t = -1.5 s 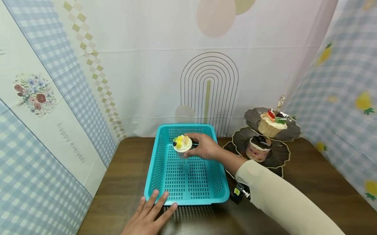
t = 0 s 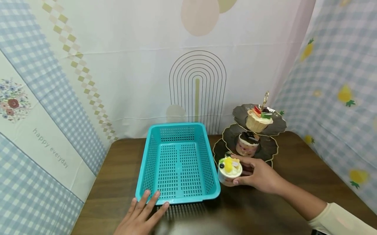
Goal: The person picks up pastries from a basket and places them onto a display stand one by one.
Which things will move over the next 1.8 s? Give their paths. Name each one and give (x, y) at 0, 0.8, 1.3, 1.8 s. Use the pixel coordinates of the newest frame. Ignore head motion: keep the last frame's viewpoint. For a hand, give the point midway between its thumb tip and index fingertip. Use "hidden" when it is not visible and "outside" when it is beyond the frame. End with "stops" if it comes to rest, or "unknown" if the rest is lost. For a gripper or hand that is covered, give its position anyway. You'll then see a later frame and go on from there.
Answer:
white cream cupcake with yellow fruit topping: (229, 171) (244, 177) (251, 171) (255, 168)
right hand: (233, 167) (247, 174) (255, 171) (258, 168)

